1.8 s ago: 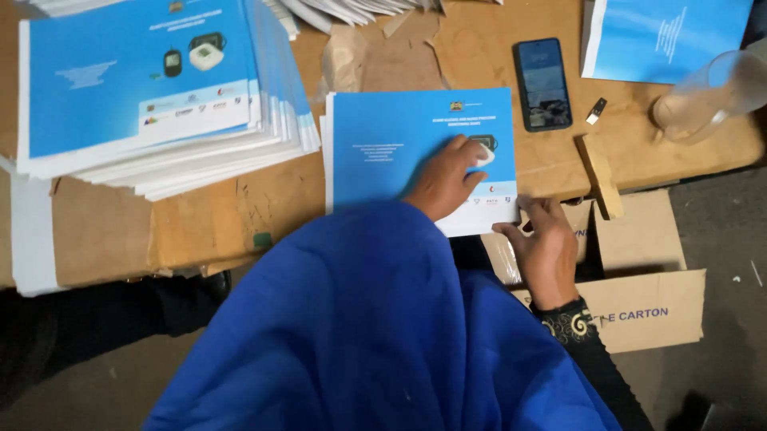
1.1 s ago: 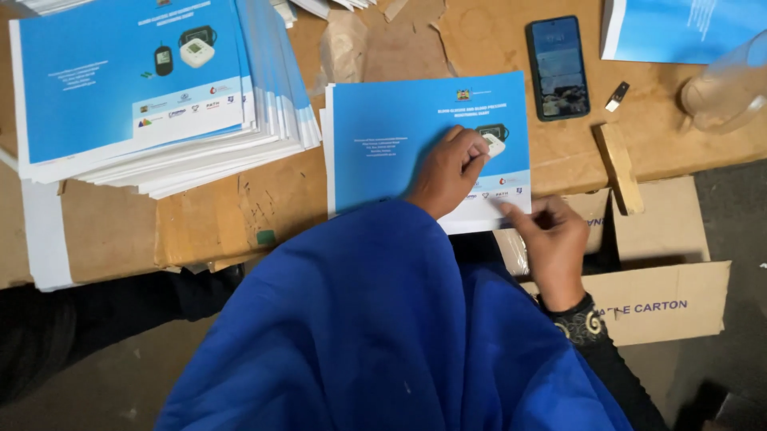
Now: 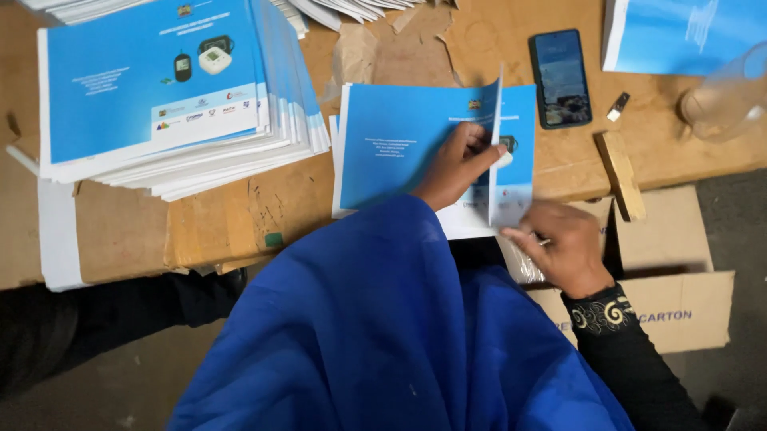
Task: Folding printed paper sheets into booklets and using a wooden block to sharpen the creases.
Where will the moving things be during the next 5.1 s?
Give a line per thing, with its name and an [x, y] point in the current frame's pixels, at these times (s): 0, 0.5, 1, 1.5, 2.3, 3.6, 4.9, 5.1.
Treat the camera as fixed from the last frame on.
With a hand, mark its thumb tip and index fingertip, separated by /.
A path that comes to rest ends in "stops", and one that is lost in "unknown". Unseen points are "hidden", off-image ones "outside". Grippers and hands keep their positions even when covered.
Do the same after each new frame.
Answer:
blue printed booklet sheets: [425, 153] [460, 167] [470, 148] [422, 117] [452, 197] [425, 225] [412, 170] [408, 168]
wooden block: [621, 176] [621, 176] [621, 176] [621, 176] [621, 176] [621, 176] [621, 176] [612, 156]
left hand: [502, 147]/[488, 141] [333, 202]/[374, 162] [356, 163]/[354, 134] [399, 190]/[391, 188] [356, 199]/[324, 155] [362, 198]/[350, 199] [413, 176]/[384, 131] [419, 183]/[383, 132]
right hand: [500, 232]/[522, 236] [557, 156]/[539, 155] [527, 164]/[550, 142] [440, 201]/[454, 183] [458, 210]/[452, 185] [451, 210]/[472, 202] [592, 162]/[635, 140] [616, 172]/[629, 165]

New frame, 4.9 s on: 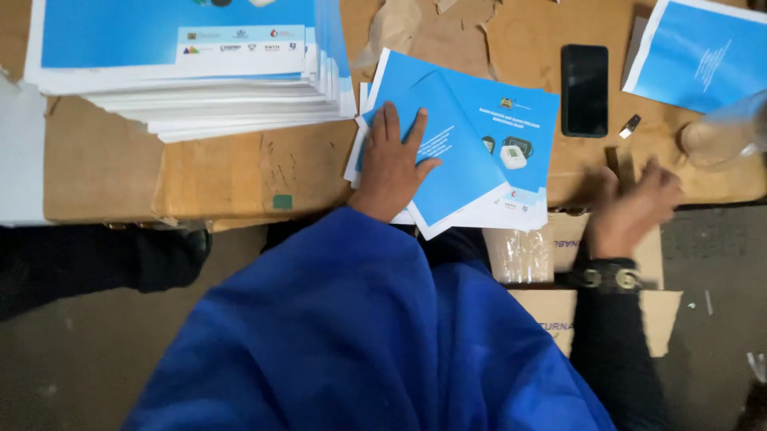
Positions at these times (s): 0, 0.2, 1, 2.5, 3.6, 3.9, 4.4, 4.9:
blue printed booklet sheets: [441, 153] [437, 151] [434, 150] outside hidden hidden hidden hidden
blue printed booklet sheets: [503, 138] [503, 138] [503, 138] [503, 138] [457, 146] [465, 146] [464, 145] [464, 138]
wooden block: [623, 170] [626, 171] [445, 76] [610, 171] stops
left hand: [440, 159]/[422, 109] [445, 168]/[420, 110] [446, 175]/[417, 109] [432, 169]/[400, 103] [440, 148]/[427, 104] [413, 177]/[385, 125] [509, 159]/[506, 144] [552, 139]/[514, 134]
right hand: [607, 174]/[651, 158] [625, 186]/[639, 181] [454, 70]/[447, 63] outside [508, 241]/[549, 198] [522, 219]/[550, 195] [527, 220]/[558, 215] [521, 210]/[532, 220]

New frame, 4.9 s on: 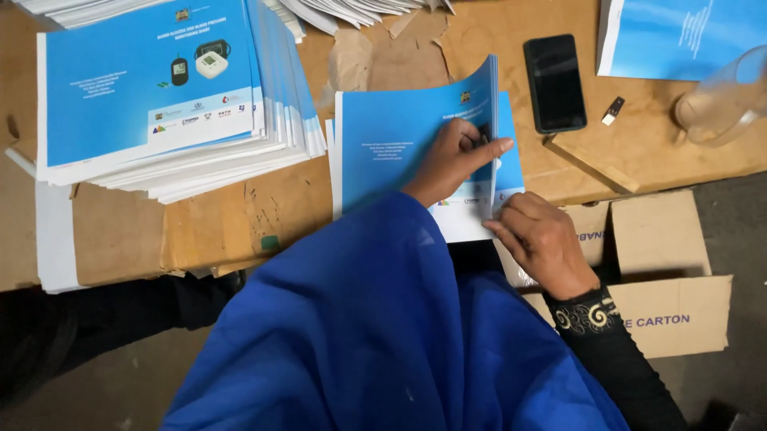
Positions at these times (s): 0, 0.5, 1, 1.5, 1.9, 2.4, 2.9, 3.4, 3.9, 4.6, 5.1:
blue printed booklet sheets: [422, 156] [413, 158] [445, 160] [484, 137] [455, 127] [407, 181] [430, 206] [435, 212] [423, 225] [398, 180] [407, 172]
left hand: [506, 144]/[478, 142] [489, 138]/[477, 141] [381, 182]/[398, 167] [368, 157]/[361, 129] [400, 187]/[396, 161] [377, 178]/[392, 150] [408, 254]/[393, 212] [405, 231]/[389, 224] [362, 198]/[352, 192] [350, 138]/[358, 138] [412, 178]/[376, 138]
right hand: [485, 220]/[500, 229] [496, 220]/[521, 219] [553, 184]/[515, 152] [531, 165]/[554, 151] [464, 209]/[480, 173] [455, 201]/[419, 181] [463, 209]/[460, 184] [452, 217]/[455, 202] [452, 216]/[468, 218] [400, 181]/[395, 137] [515, 149]/[525, 124]

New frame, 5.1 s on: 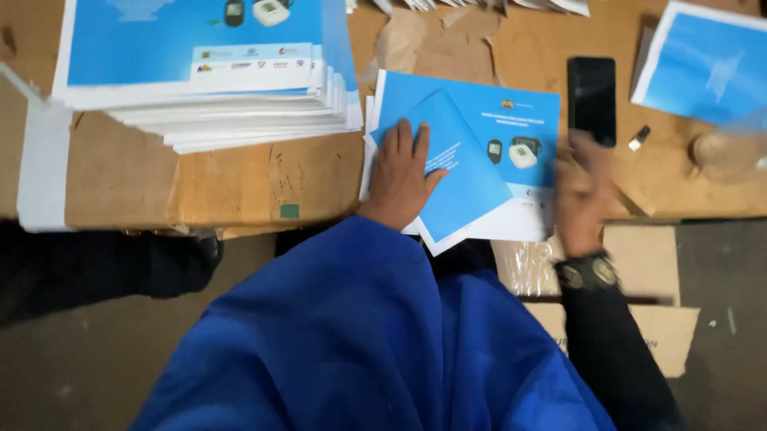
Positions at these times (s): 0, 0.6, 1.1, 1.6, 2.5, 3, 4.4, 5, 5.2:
blue printed booklet sheets: [443, 165] [434, 168] [441, 169] [442, 165] outside hidden hidden hidden hidden
blue printed booklet sheets: [506, 138] [506, 138] [506, 138] [506, 138] [506, 138] [464, 159] [458, 155] [450, 156] [448, 155]
wooden block: [623, 198] [476, 178] [445, 107] [592, 163] [609, 179] [619, 188] stops
left hand: [448, 172]/[422, 126] [454, 189]/[422, 125] [455, 192]/[416, 124] [455, 189]/[416, 124] [444, 181]/[421, 123] [435, 174]/[428, 143] [554, 152]/[521, 147] [539, 146]/[520, 143] [531, 147]/[517, 141]
right hand: [558, 160]/[573, 137] [506, 201]/[495, 186] [477, 122]/[471, 109] [603, 171]/[607, 161] outside [529, 202]/[551, 169] [525, 225]/[538, 224] [543, 221]/[574, 186] [548, 168]/[532, 140]

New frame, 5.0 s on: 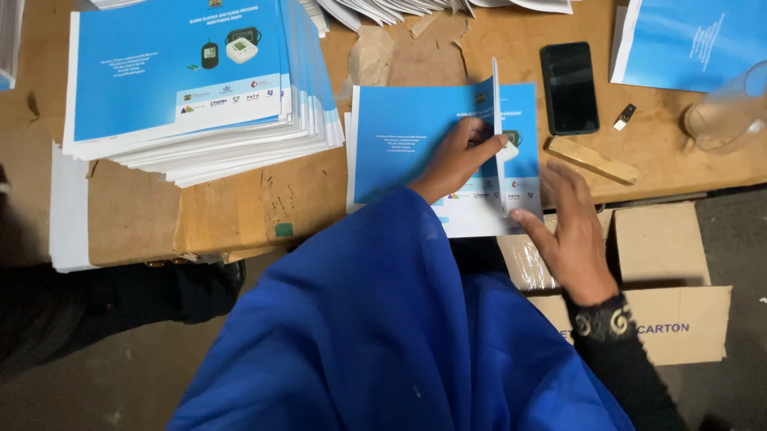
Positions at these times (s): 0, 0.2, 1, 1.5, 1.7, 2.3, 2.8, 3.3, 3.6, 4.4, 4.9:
blue printed booklet sheets: [429, 156] [422, 162] [435, 166] [435, 134] [341, 168] [240, 328] [231, 327] hidden [135, 384] [366, 184] [388, 167]
left hand: [509, 135]/[495, 134] [504, 137]/[493, 133] [381, 123]/[365, 88] [397, 164]/[385, 143] [450, 209]/[423, 151] [367, 146]/[372, 110] [434, 218]/[427, 195] [407, 194]/[412, 207] [412, 197]/[399, 167] [370, 118]/[376, 111] [424, 174]/[398, 135]
right hand: [513, 208]/[542, 170] [513, 155]/[491, 130] [544, 143]/[566, 131] [512, 177]/[537, 142] [425, 221]/[429, 156] [468, 207]/[467, 167] [486, 203]/[482, 174] [451, 221]/[460, 197] [476, 197]/[489, 199] [443, 146]/[458, 110] [410, 198]/[421, 140]

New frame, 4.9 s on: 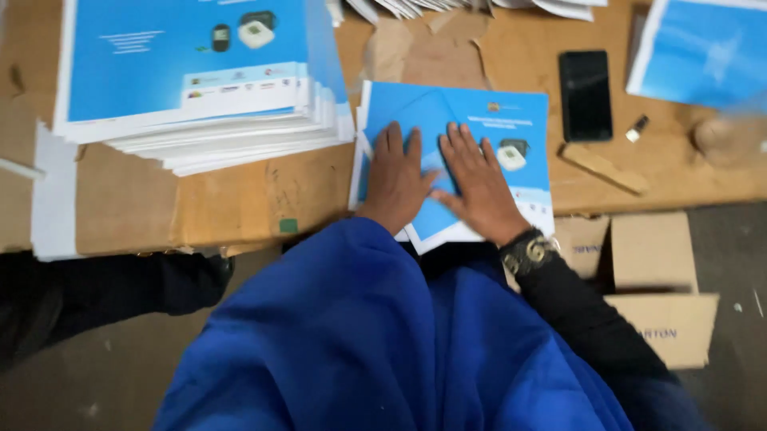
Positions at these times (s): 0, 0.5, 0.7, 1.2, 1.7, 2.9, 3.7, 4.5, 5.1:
blue printed booklet sheets: [431, 168] [439, 165] [436, 163] [431, 157] [432, 165] [525, 58] hidden hidden hidden
blue printed booklet sheets: [497, 132] [497, 132] [497, 132] [497, 132] [497, 132] [497, 132] [456, 159] [455, 159] [453, 151]
wooden block: [603, 169] [583, 168] [558, 170] [480, 160] [463, 132] [586, 181] stops
left hand: [439, 172]/[415, 131] [454, 179]/[423, 126] [453, 178]/[421, 125] [451, 177]/[420, 123] [451, 182]/[415, 125] [441, 177]/[403, 120] [439, 175]/[419, 128] [515, 166]/[520, 153] [551, 151]/[516, 143]
right hand: [426, 196]/[440, 137] [581, 176]/[599, 161] [552, 184]/[571, 160] [497, 164]/[475, 154] [465, 133]/[461, 129] [573, 119]/[592, 116] [530, 165]/[533, 137] [547, 223]/[562, 211] [520, 227]/[537, 230]

